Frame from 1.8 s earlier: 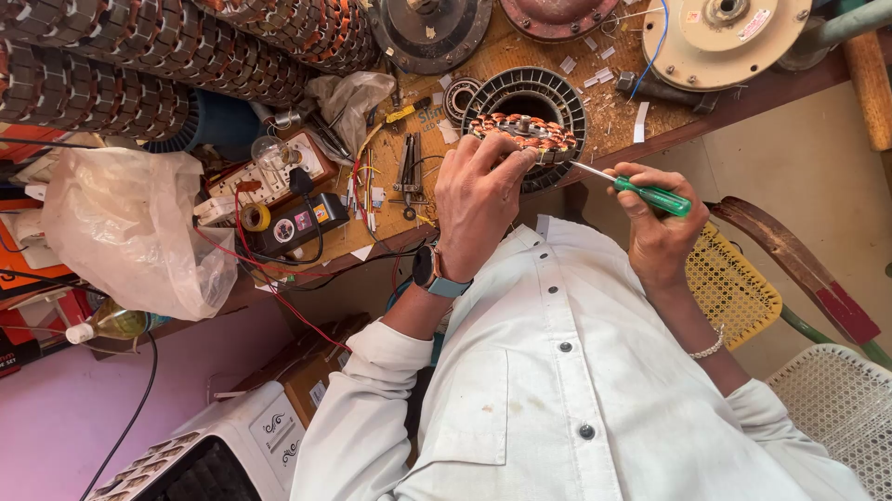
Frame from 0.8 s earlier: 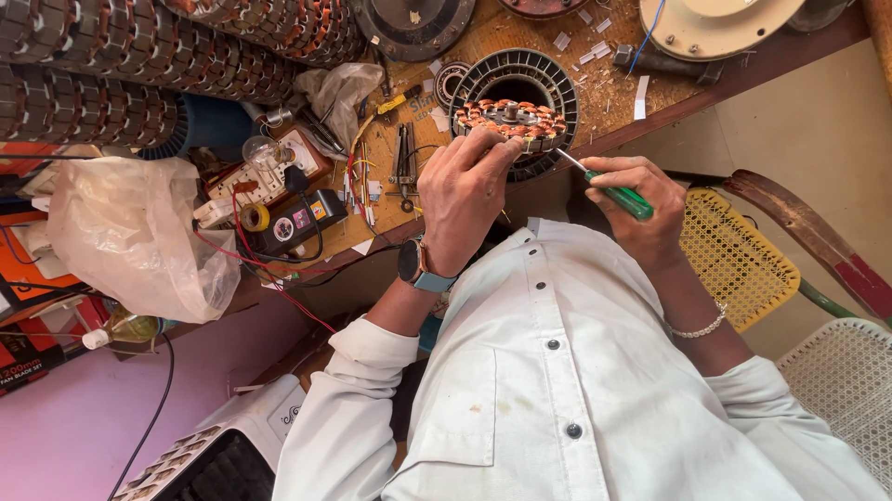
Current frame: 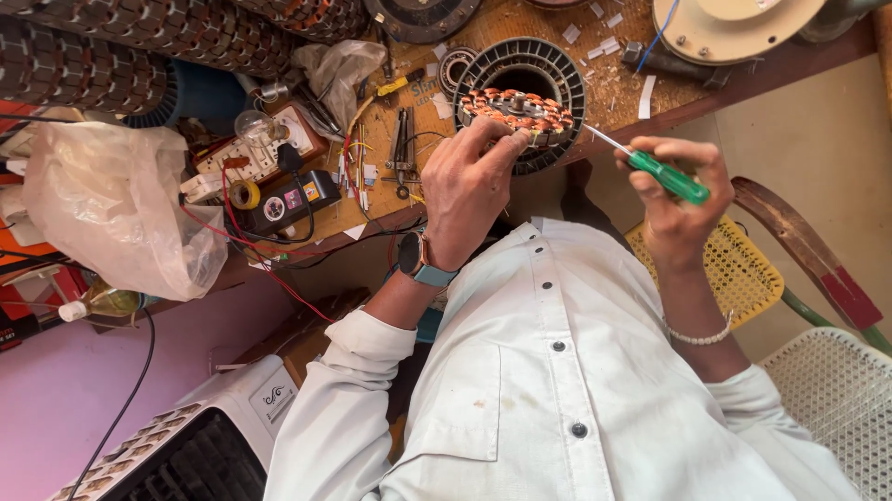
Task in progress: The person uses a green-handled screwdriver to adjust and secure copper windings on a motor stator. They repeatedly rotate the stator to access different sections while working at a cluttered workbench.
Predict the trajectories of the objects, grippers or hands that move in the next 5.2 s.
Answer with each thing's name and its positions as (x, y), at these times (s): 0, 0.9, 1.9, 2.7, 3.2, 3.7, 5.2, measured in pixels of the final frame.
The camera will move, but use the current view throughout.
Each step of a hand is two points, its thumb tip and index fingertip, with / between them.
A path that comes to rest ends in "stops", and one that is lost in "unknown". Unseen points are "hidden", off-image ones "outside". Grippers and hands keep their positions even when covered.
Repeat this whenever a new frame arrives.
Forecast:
green-handled screwdriver: (647, 164) (637, 131) (728, 76) (687, 40) (688, 54) (693, 73) (514, 97)
copper-wound motor stator with shaft: (517, 118) (520, 117) (517, 131) (509, 145) (530, 161) (514, 152) (450, 148)
left hand: (513, 150)/(526, 137) (517, 152)/(528, 138) (493, 182)/(479, 161) (504, 178)/(487, 169) (497, 178)/(498, 156) (489, 149)/(497, 129) (437, 166)/(422, 148)
right hand: (638, 177)/(661, 153) (617, 139)/(623, 119) (720, 83)/(704, 77) (680, 48)/(673, 41) (688, 58)/(675, 50) (696, 78)/(679, 65) (490, 109)/(503, 92)

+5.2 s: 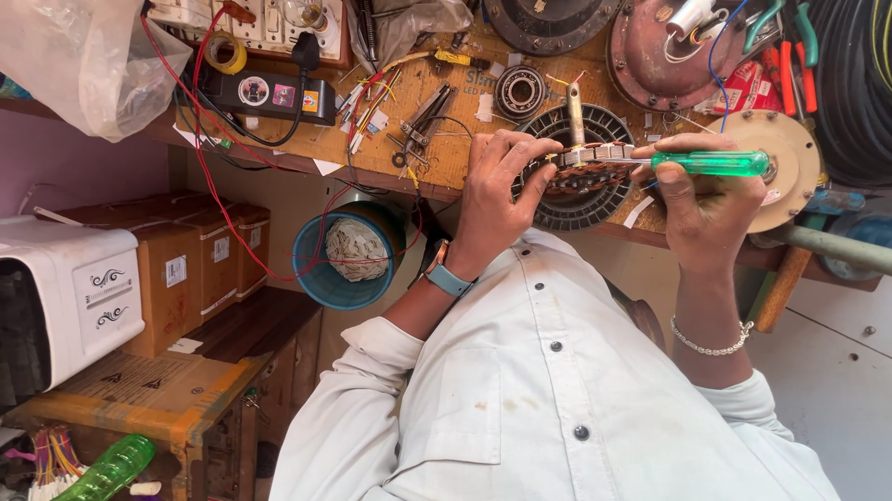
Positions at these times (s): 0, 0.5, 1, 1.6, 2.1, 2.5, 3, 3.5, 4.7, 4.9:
green-handled screwdriver: (683, 163) (670, 167) (631, 147) (630, 171) (645, 204) (625, 201) (587, 209) (623, 207) (697, 199) (707, 187)
copper-wound motor stator with shaft: (583, 164) (579, 161) (571, 164) (566, 162) (570, 163) (575, 167) (575, 168) (577, 168) (614, 162) (618, 160)
left hand: (552, 170)/(556, 145) (555, 169)/(559, 144) (558, 167)/(556, 153) (553, 166)/(549, 151) (554, 165)/(550, 150) (555, 167)/(551, 152) (557, 167)/(550, 152) (562, 164)/(554, 149) (581, 160)/(578, 147) (584, 158)/(580, 146)
right hand: (661, 160)/(664, 149) (647, 166)/(657, 153) (604, 149)/(624, 136) (612, 164)/(615, 154) (626, 199)/(633, 181) (599, 191)/(606, 176) (569, 199)/(578, 185) (605, 196)/(610, 187) (681, 179)/(676, 167) (685, 172)/(678, 159)

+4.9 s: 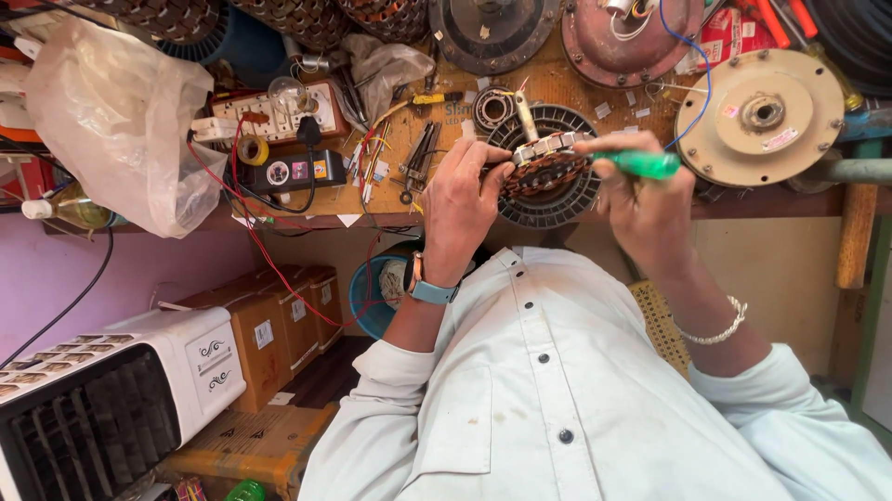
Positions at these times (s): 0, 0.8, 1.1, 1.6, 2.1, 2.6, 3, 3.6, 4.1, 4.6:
green-handled screwdriver: (626, 161) (661, 131) (663, 130) (659, 151) (655, 153) (672, 111) (664, 79) (651, 47) (676, 129) (656, 134)
copper-wound motor stator with shaft: (541, 159) (551, 155) (557, 154) (558, 153) (548, 155) (559, 152) stops
left hand: (508, 165)/(500, 156) (522, 164)/(510, 147) (568, 162)/(562, 137) (589, 159)/(573, 135) (582, 157)/(564, 137) (570, 142)/(562, 130) (570, 141)/(561, 126) (564, 143)/(553, 129) (564, 142)/(554, 131) (547, 150)/(536, 136)
right hand: (596, 154)/(592, 142) (660, 128)/(645, 121) (663, 123)/(646, 118) (643, 152)/(632, 140) (637, 156)/(627, 146) (684, 102)/(661, 100) (676, 71)/(655, 65) (675, 47)/(646, 40) (668, 124)/(656, 119) (649, 132)/(639, 125)

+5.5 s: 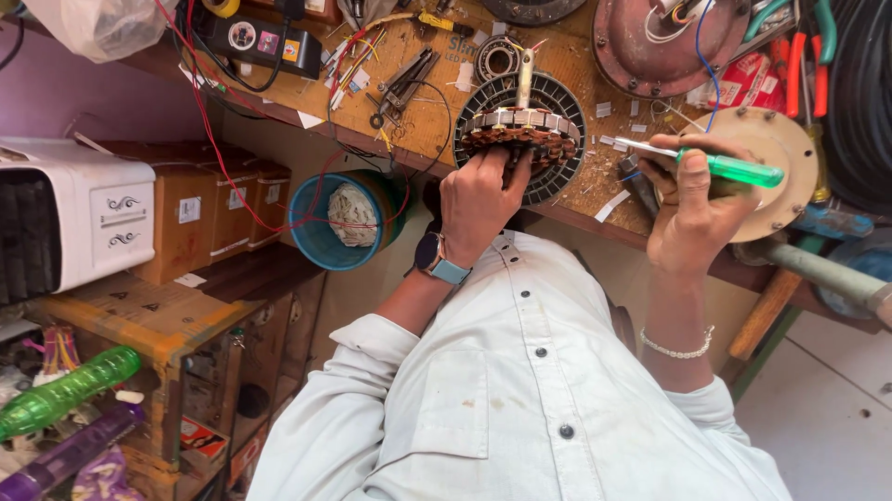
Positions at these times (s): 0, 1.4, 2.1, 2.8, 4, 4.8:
green-handled screwdriver: (697, 160) (577, 213) (538, 189) (514, 196) (597, 178) (624, 221)
copper-wound motor stator with shaft: (520, 134) (488, 143) (438, 142) (449, 150) (482, 158) (472, 160)
left hand: (528, 157)/(508, 160) (492, 127)/(482, 102) (404, 167)/(387, 154) (418, 160)/(412, 142) (444, 170)/(444, 153) (420, 154)/(413, 137)
right hand: (694, 151)/(696, 141) (576, 204)/(583, 193) (520, 184)/(538, 171) (491, 187)/(510, 177) (607, 179)/(603, 166) (608, 199)/(612, 191)

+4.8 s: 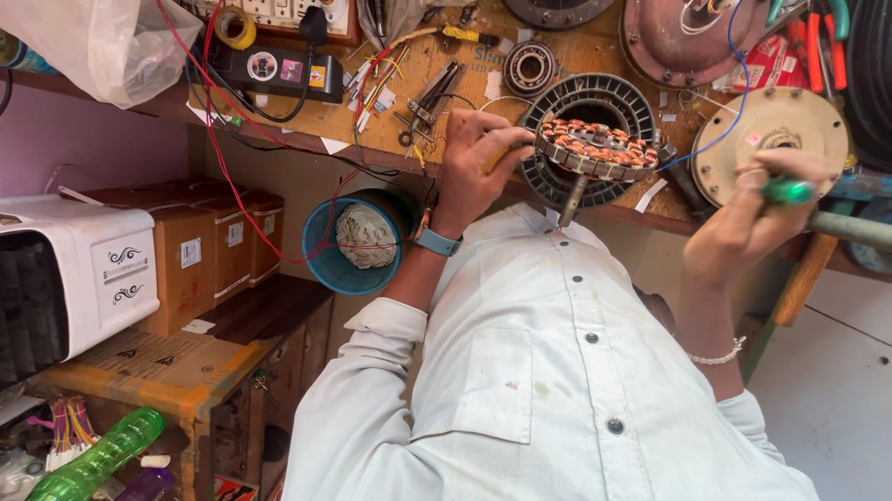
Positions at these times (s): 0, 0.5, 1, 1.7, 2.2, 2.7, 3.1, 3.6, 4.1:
green-handled screwdriver: (778, 191) (685, 196) (685, 196) (706, 172) (749, 204) (715, 201) (726, 188) (688, 194) (692, 186)
copper-wound motor stator with shaft: (595, 149) (600, 148) (601, 152) (606, 143) stops
left hand: (531, 150)/(528, 133) (542, 153)/(542, 133) (547, 159)/(549, 140) (577, 172)/(580, 148) (575, 171)/(577, 149) (580, 178)/(587, 154) (621, 182)/(632, 159) (620, 186)/(635, 159) (621, 191)/(638, 157)
right hand: (754, 171)/(760, 163) (648, 175)/(670, 164) (644, 173)/(665, 165) (688, 179)/(678, 161) (727, 206)/(756, 185) (681, 205)/(717, 182) (688, 185)/(726, 172) (656, 194)/(691, 173) (667, 178)/(688, 173)

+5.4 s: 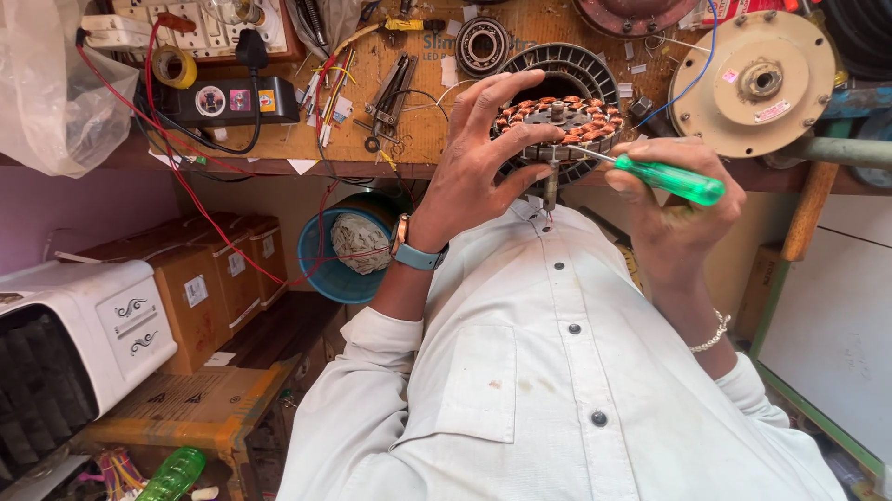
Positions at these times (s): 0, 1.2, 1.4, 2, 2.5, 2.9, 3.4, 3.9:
green-handled screwdriver: (644, 171) (728, 146) (732, 149) (729, 38) (691, 17) (665, 23) (685, 172) (660, 163)
left hand: (549, 176)/(557, 134) (538, 169)/(544, 132) (514, 156)/(510, 133) (493, 143)/(492, 125) (497, 143)/(491, 126) (529, 168)/(533, 143) (519, 165)/(519, 150) (564, 179)/(571, 153)
right hand: (601, 169)/(635, 157) (733, 135)/(708, 136) (743, 140)/(716, 142) (727, 30)/(718, 15) (698, 13)/outside (673, 17)/(666, 4) (670, 175)/(668, 149) (629, 163)/(643, 148)

